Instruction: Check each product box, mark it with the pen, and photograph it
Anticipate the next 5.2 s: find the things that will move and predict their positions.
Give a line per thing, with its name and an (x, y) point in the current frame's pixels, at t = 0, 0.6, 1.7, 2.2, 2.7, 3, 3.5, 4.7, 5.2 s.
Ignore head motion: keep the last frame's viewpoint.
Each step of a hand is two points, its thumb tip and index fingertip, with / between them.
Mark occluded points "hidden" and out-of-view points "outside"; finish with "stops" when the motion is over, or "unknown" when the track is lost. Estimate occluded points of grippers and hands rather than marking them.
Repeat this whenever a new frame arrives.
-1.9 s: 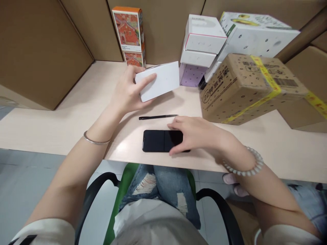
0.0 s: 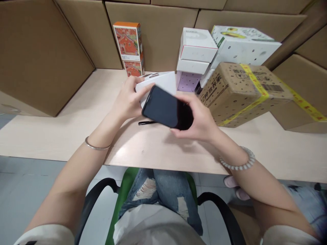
white rectangular box: (157, 83) (160, 81) (195, 79) (192, 77) stops
black smartphone: (167, 108) (162, 138) (161, 137) (155, 135) stops
small orange illustrated box: (128, 41) (128, 41) (128, 41) (128, 41) (130, 45) (132, 55) (171, 103) (167, 107) (165, 113)
left hand: (154, 107)/(154, 84) (155, 109)/(144, 75) (188, 81)/(173, 71) (141, 68)/(113, 53) (142, 66)/(117, 49) (144, 84)/(119, 56) (169, 135)/(160, 109) (164, 131)/(149, 87) (161, 135)/(155, 96)
right hand: (172, 128)/(172, 98) (160, 146)/(159, 129) (156, 150)/(152, 133) (157, 151)/(151, 134) (157, 149)/(151, 131) (155, 146)/(152, 133) (169, 115)/(159, 105) (178, 110)/(168, 99) (179, 115)/(164, 102)

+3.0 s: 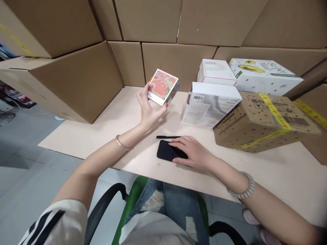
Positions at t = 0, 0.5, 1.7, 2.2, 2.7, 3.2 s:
small orange illustrated box: (163, 86) (194, 129) (189, 131) (186, 135) (185, 131) (177, 121)
left hand: (167, 105)/(150, 84) (185, 152)/(182, 131) (182, 148)/(176, 113) (178, 151)/(179, 119) (177, 147)/(184, 118) (177, 135)/(176, 117)
right hand: (171, 160)/(168, 147) (188, 136)/(178, 123) (196, 131)/(186, 118) (197, 135)/(183, 121) (187, 147)/(192, 115) (188, 136)/(188, 139)

